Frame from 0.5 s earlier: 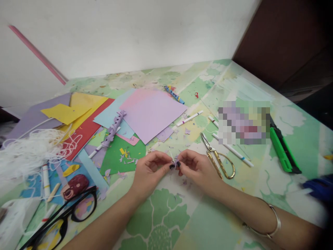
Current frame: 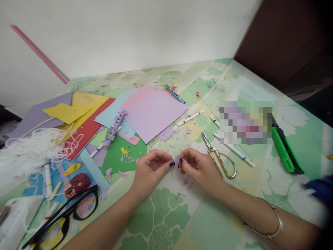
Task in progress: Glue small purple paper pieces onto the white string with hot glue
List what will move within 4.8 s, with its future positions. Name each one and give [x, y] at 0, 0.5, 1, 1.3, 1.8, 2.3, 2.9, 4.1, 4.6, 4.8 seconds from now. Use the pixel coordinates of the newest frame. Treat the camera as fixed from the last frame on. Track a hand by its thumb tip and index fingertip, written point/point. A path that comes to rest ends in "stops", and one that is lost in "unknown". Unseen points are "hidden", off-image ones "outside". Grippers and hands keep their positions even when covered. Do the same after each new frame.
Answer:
left hand: [174, 162]/[171, 160] [173, 160]/[169, 158] [169, 165]/[172, 166] [169, 165]/[174, 167] [170, 169]/[180, 171] [170, 165]/[175, 167] [172, 165]/[173, 163] [171, 162]/[171, 161] [167, 165]/[171, 160] [171, 162]/[172, 158]
right hand: [183, 163]/[179, 163] [203, 146]/[204, 153] [183, 164]/[182, 165] [184, 162]/[183, 165] [184, 161]/[183, 163] [178, 168]/[179, 165] [177, 166]/[178, 164] [177, 163]/[177, 162] [180, 160]/[180, 158] [179, 161]/[179, 159]

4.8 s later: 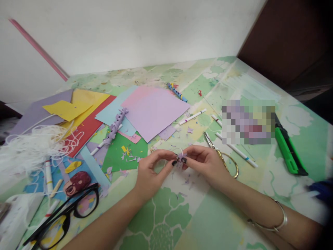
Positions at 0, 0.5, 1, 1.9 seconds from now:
right hand: [181, 161]/[181, 159] [181, 161]/[177, 160] [183, 156]/[178, 153] [180, 165]/[175, 153]

